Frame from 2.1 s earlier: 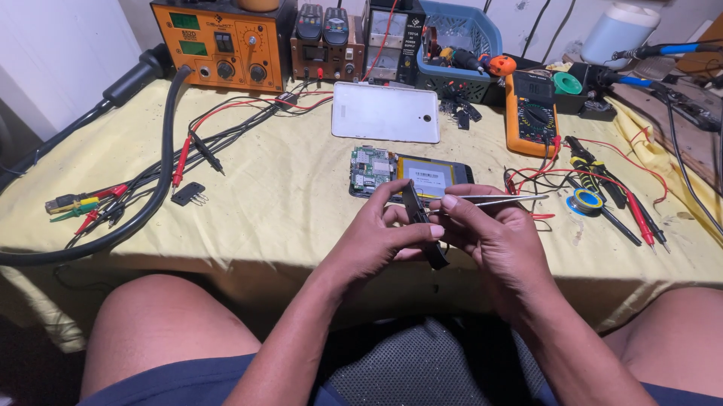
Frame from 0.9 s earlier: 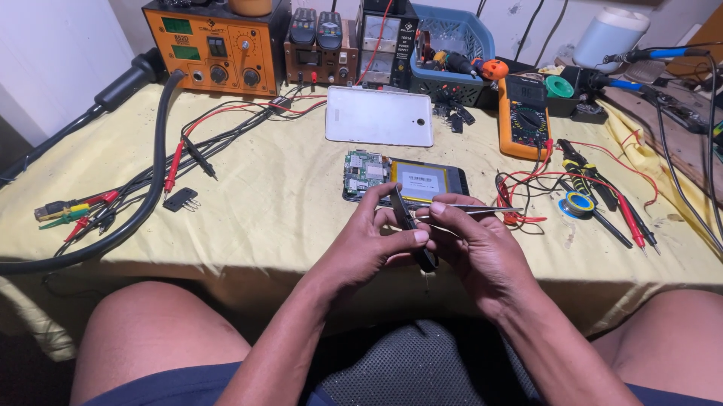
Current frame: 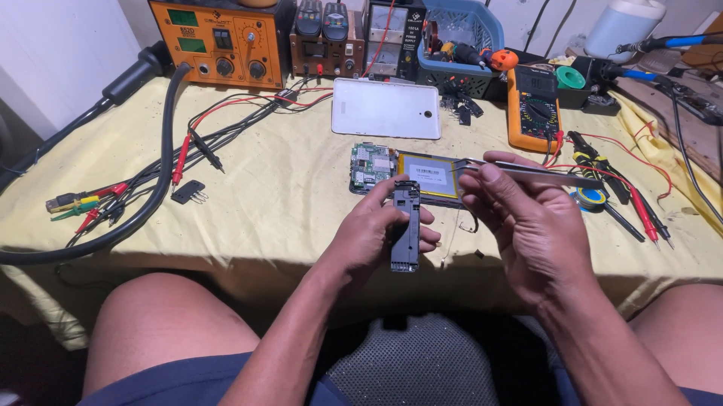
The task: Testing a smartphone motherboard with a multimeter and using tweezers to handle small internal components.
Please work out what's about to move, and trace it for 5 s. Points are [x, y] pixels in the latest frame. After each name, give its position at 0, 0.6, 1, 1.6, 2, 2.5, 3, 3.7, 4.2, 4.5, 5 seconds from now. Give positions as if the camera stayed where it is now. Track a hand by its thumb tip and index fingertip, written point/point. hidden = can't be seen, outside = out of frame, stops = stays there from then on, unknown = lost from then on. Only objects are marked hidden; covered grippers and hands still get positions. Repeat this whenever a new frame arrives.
curved metal tweezers: [529, 173] [498, 197] [480, 201] [480, 205] [482, 207] [477, 213] [482, 215] [534, 210] [523, 217] [518, 219] [513, 219]
left hand: [406, 215]/[409, 174] [421, 227]/[421, 183] [429, 232]/[431, 194] [441, 232]/[438, 199] [440, 232]/[438, 200] [440, 234]/[439, 203] [440, 238]/[439, 205] [428, 229]/[420, 182] [423, 220]/[414, 173] [414, 213]/[415, 172] [410, 214]/[419, 176]
right hand: [485, 172]/[487, 158] [464, 185]/[455, 189] [438, 190]/[434, 198] [452, 189]/[443, 206] [446, 195]/[443, 202] [429, 204]/[433, 203] [441, 195]/[436, 212] [504, 190]/[497, 190] [492, 199]/[481, 195] [487, 203]/[475, 197] [486, 206]/[472, 198]

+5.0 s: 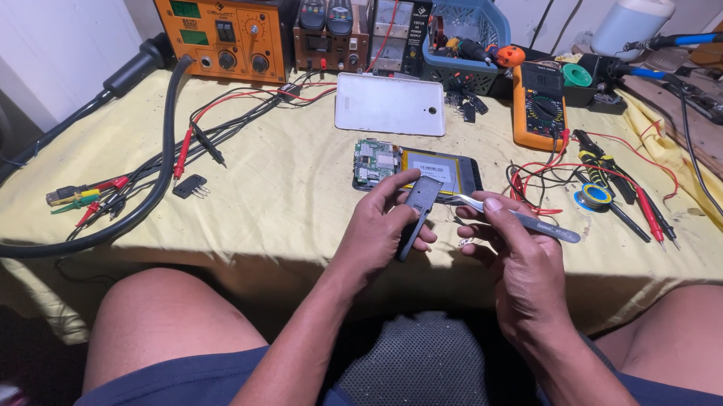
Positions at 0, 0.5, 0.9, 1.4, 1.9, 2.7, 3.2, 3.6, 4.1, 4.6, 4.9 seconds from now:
black plastic phone speaker housing: [416, 215] [388, 215] [394, 201] [400, 207] [412, 219] [413, 218] [423, 221] [403, 205] [399, 202] [394, 200] [394, 198]
curved metal tweezers: [516, 217] [517, 216] [522, 211] [525, 204] [507, 209] [518, 208] [536, 190] [529, 201] [488, 231] [467, 240] [462, 242]
left hand: [413, 210]/[421, 172] [401, 186]/[405, 162] [393, 182]/[417, 174] [392, 187]/[418, 175] [403, 200]/[432, 194] [404, 200]/[428, 194] [417, 198]/[444, 201] [393, 179]/[422, 188] [390, 180]/[418, 186] [384, 178]/[409, 176] [383, 177]/[413, 178]
right hand: [490, 203]/[475, 195] [491, 201]/[474, 193] [490, 196]/[474, 188] [484, 186]/[474, 170] [442, 198]/[467, 176] [450, 198]/[474, 185] [472, 173]/[494, 160] [495, 173]/[482, 153] [461, 219]/[452, 207] [440, 233]/[431, 230] [440, 234]/[425, 230]

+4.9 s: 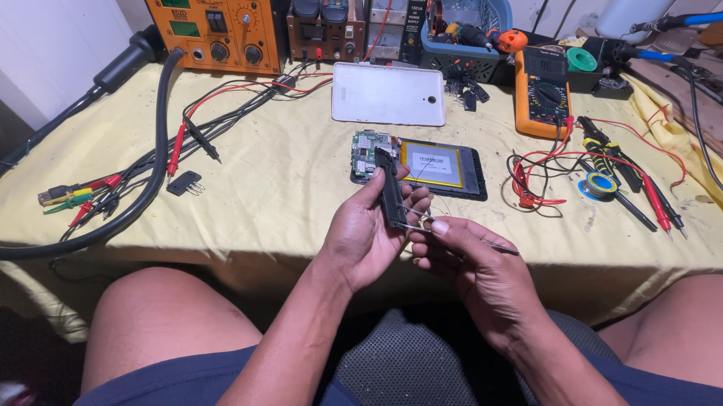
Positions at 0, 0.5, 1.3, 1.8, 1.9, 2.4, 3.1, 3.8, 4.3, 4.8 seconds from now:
curved metal tweezers: [461, 235] [459, 233] [461, 236] [468, 233] [469, 232] [466, 232] [461, 234] [451, 245] [449, 248] [475, 232]
left hand: [379, 169]/[410, 169] [381, 170]/[412, 171] [387, 168]/[391, 172] [376, 164]/[397, 168] [371, 161]/[396, 167] [375, 162]/[402, 168] [373, 171]/[404, 167] [368, 173]/[397, 168] [367, 174]/[394, 169] [370, 170]/[392, 184]
right hand: [437, 227]/[423, 224] [436, 226]/[418, 223] [434, 235]/[422, 220] [447, 231]/[434, 221] [449, 229]/[435, 220] [444, 227]/[428, 221] [428, 230]/[418, 225] [419, 243]/[415, 232] [416, 245]/[414, 232] [450, 225]/[440, 221]

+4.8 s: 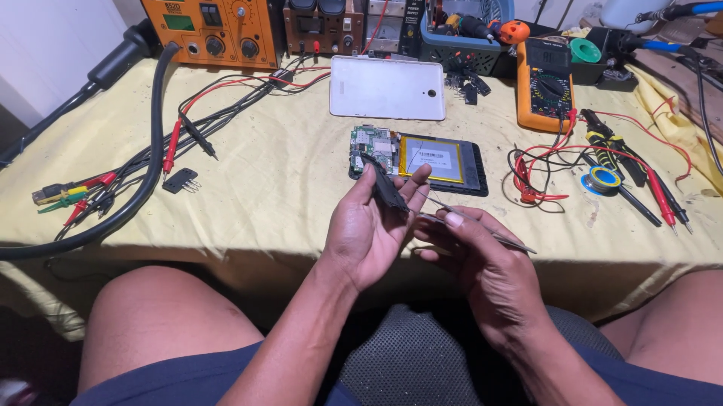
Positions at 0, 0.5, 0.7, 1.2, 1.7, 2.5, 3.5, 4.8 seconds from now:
black plastic phone speaker housing: [385, 187] [384, 186] [388, 184] [403, 185] [413, 189] [425, 193] stops
curved metal tweezers: [477, 228] [480, 226] [477, 227] [510, 228] [477, 221] [475, 207] [473, 206] [525, 188]
left hand: [370, 165]/[392, 178] [369, 167]/[388, 178] [374, 162]/[404, 178] [391, 167]/[420, 166] [401, 173]/[426, 173] [411, 177]/[432, 169] [417, 177]/[436, 171] [418, 181]/[433, 187]
right hand: [451, 220]/[441, 216] [453, 216]/[440, 213] [450, 218]/[437, 216] [473, 216]/[458, 209] [463, 225]/[440, 244] [434, 229]/[426, 233] [434, 223]/[429, 228] [493, 168]/[476, 165]

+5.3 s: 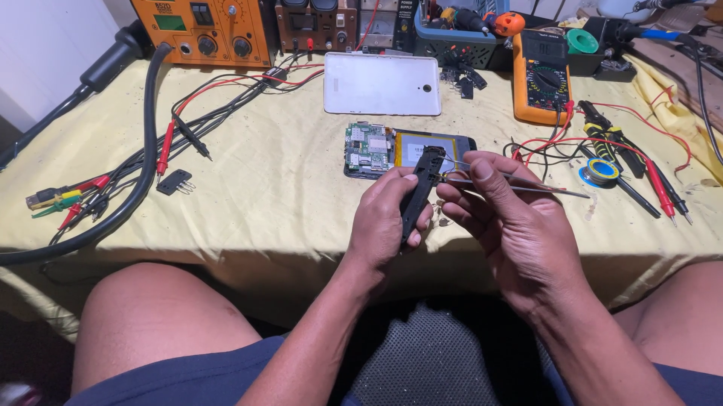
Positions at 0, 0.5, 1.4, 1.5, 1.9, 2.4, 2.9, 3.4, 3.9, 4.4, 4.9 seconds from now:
black plastic phone speaker housing: [420, 192] [426, 193] [435, 196] [434, 198] [436, 198] [433, 199] [432, 198] [429, 197] [427, 197] [428, 194] [434, 195]
curved metal tweezers: [514, 182] [515, 184] [519, 177] [519, 176] [518, 172] [508, 186] [502, 198] [503, 197] [500, 198] [509, 203] [525, 187]
left hand: [411, 177]/[426, 182] [417, 177]/[431, 186] [423, 181]/[438, 196] [424, 182]/[442, 196] [424, 185]/[448, 191] [421, 184]/[445, 189] [420, 185]/[444, 189] [420, 185]/[443, 188] [419, 183]/[441, 186] [428, 183]/[437, 183] [439, 189]/[443, 184]
right hand: [479, 166]/[470, 160] [468, 175]/[471, 175] [460, 177]/[468, 181] [458, 177]/[467, 180] [452, 178]/[461, 180] [464, 178]/[465, 181] [471, 184]/[469, 186] [474, 183]/[470, 185] [474, 183]/[470, 185] [484, 185]/[476, 179] [490, 168]/[488, 169]

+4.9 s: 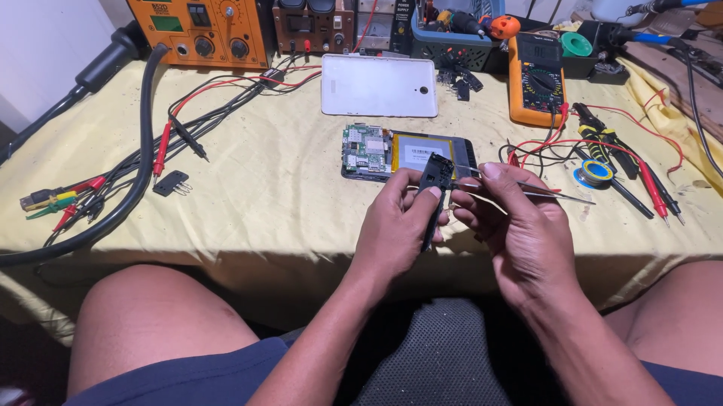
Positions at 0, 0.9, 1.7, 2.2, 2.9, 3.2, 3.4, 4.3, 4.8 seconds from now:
black plastic phone speaker housing: [432, 195] [436, 199] [432, 197] [424, 196] [449, 190] [429, 206] [426, 208] [406, 193] [390, 195]
curved metal tweezers: [521, 187] [525, 186] [528, 188] [637, 150] [566, 166] stops
left hand: [437, 190]/[441, 185] [438, 192]/[446, 189] [435, 192]/[440, 188] [426, 183]/[431, 186] [460, 201]/[451, 170] [426, 218]/[429, 185] [426, 220]/[428, 189] [427, 208]/[423, 193] [449, 217]/[441, 219]
right hand: [486, 168]/[485, 170] [473, 169]/[478, 175] [487, 166]/[484, 169] [619, 126]/[587, 152] [558, 169]/[553, 168] [556, 171]/[552, 169] [558, 171]/[557, 164] [557, 179]/[558, 165] [558, 180]/[551, 165]

